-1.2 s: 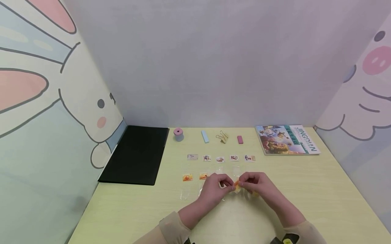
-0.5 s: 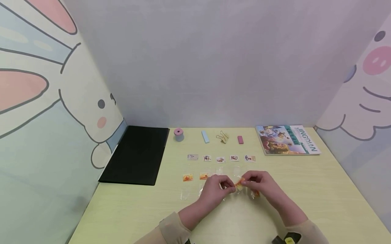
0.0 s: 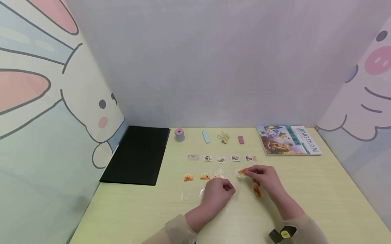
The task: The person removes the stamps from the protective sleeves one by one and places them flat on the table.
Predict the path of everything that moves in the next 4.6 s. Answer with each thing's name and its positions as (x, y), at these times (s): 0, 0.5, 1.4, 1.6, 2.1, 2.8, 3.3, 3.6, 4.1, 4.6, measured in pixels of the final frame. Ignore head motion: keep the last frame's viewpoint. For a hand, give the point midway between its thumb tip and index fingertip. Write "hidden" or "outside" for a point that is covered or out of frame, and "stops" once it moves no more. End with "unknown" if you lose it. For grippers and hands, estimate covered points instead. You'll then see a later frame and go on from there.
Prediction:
left hand: (236, 193) (235, 197) (235, 197) (235, 197) (238, 197) (255, 194) stops
right hand: (247, 173) (244, 178) (244, 180) (246, 180) (251, 181) (257, 189) (260, 193) (261, 192) (261, 196) (259, 189)

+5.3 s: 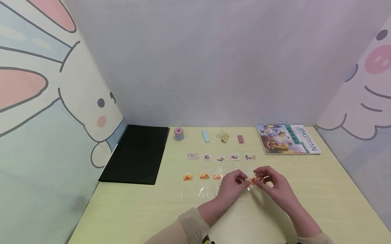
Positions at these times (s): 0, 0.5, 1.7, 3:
left hand: (251, 184) (252, 185) (259, 207) (257, 205)
right hand: (258, 178) (261, 179) (263, 182) (261, 188)

